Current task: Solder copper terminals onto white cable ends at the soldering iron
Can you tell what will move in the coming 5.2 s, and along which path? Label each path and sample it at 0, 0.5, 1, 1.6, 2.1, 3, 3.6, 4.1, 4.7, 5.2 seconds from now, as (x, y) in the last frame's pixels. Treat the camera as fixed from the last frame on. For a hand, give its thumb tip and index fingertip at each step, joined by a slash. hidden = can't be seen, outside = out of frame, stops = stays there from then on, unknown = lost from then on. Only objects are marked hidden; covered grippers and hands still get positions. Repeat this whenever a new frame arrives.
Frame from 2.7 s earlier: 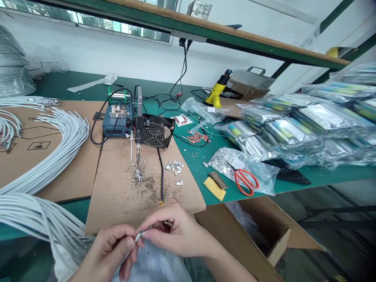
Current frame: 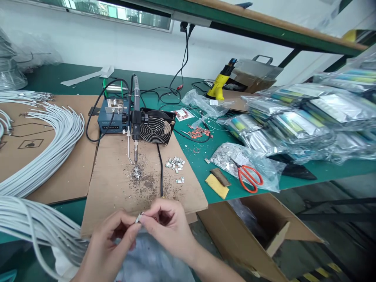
white cable: (138, 220) (123, 199) (132, 216) (128, 219) (106, 189) (107, 189) (108, 185) stops
left hand: (141, 221)/(138, 235) (124, 201)/(123, 211) (135, 205)/(133, 228) (133, 214)/(129, 229) (136, 166)/(129, 172) (137, 168)/(134, 178) stops
right hand: (136, 217)/(145, 225) (148, 195)/(151, 200) (133, 215)/(135, 220) (142, 207)/(141, 204) (134, 170)/(139, 168) (135, 168)/(139, 167) (137, 166)/(140, 164) (138, 164)/(140, 164) (137, 168)/(139, 166) (136, 167)/(140, 165)

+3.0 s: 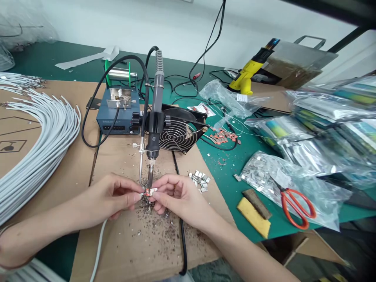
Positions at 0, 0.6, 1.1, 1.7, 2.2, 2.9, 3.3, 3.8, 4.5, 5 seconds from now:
left hand: (148, 196)/(143, 204) (147, 194)/(144, 207) (147, 195)/(143, 206) (148, 195)/(143, 207) (149, 197)/(144, 208) (147, 196)/(150, 206) (148, 196)/(147, 207) (149, 195)/(145, 205) (148, 196)/(144, 208) (150, 198)/(140, 208)

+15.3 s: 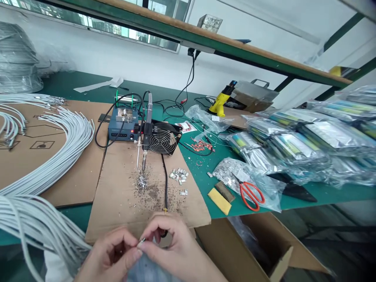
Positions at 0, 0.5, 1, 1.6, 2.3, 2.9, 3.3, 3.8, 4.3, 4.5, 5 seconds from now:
white cable: (140, 244) (139, 242) (139, 241) (140, 245) (136, 239) (136, 236) (140, 241) (144, 237) (145, 240) (145, 242) (141, 232)
right hand: (139, 246)/(143, 248) (151, 222)/(150, 226) (144, 236)/(137, 243) (135, 252)/(138, 243) (131, 239)/(135, 244) (133, 239)/(141, 243) (139, 241)/(147, 252) (141, 238)/(152, 249) (148, 239)/(155, 248) (145, 241)/(154, 252) (141, 235)/(144, 224)

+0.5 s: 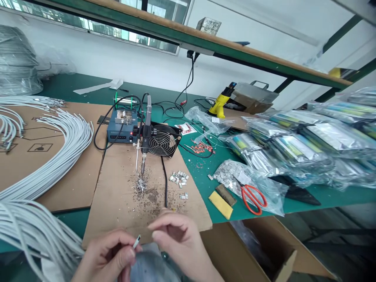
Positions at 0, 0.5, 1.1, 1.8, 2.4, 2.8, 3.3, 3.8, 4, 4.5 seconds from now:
white cable: (137, 250) (137, 248) (138, 253) (134, 246) (133, 244) (138, 248) (142, 244) (143, 247) (142, 250) (139, 239)
right hand: (149, 228)/(148, 232) (143, 243)/(135, 251) (133, 261)/(135, 251) (129, 246)/(133, 251) (130, 247)/(139, 250) (137, 248)/(145, 260) (139, 245)/(150, 257) (146, 246)/(153, 256) (143, 249)/(153, 261) (139, 243)/(142, 230)

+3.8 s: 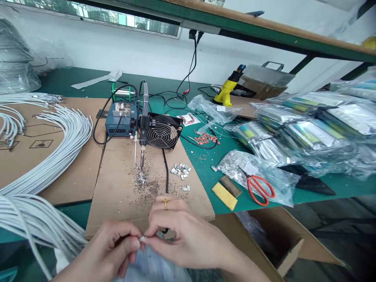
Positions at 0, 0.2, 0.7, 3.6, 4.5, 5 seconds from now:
white cable: (142, 239) (141, 242) (137, 231) (132, 242) (132, 239) (132, 238)
orange-handled scissors: (257, 186) (257, 186) (257, 186) (164, 254) (227, 228) (212, 250)
left hand: (150, 235)/(139, 260) (146, 236)/(141, 260) (145, 232)/(136, 246) (132, 241)/(144, 232) unknown
right hand: (145, 237)/(152, 247) (140, 241)/(151, 253) (136, 236)/(140, 223) (174, 266)/(164, 251) (227, 214)/(221, 223) (209, 236)/(208, 226)

